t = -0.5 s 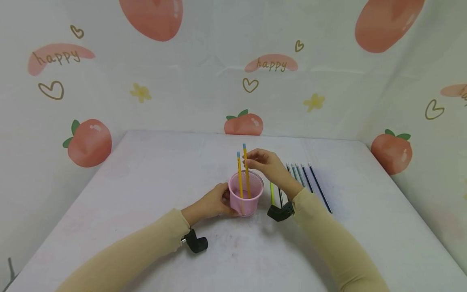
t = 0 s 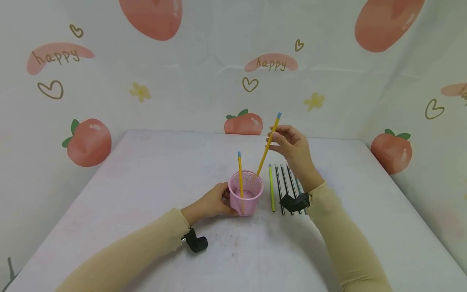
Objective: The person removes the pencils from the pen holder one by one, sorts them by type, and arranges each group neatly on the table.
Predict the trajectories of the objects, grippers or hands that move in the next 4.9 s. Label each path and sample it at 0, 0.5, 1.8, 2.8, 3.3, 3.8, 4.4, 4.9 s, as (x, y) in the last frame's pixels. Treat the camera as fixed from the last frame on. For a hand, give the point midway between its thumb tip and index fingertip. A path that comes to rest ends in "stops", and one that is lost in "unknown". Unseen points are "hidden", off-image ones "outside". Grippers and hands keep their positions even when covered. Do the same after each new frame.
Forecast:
yellow pencil with blue eraser: (269, 144) (306, 138) (330, 181) (328, 188) stops
right hand: (271, 132) (310, 123) (325, 168) (321, 175) (321, 175) (322, 169) (295, 144) (257, 151)

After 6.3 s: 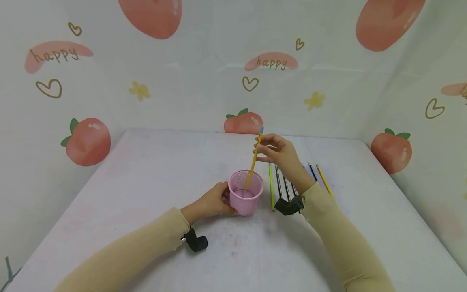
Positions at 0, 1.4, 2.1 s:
yellow pencil with blue eraser: (255, 158) (338, 165) (338, 189)
right hand: (256, 145) (336, 147) (331, 173)

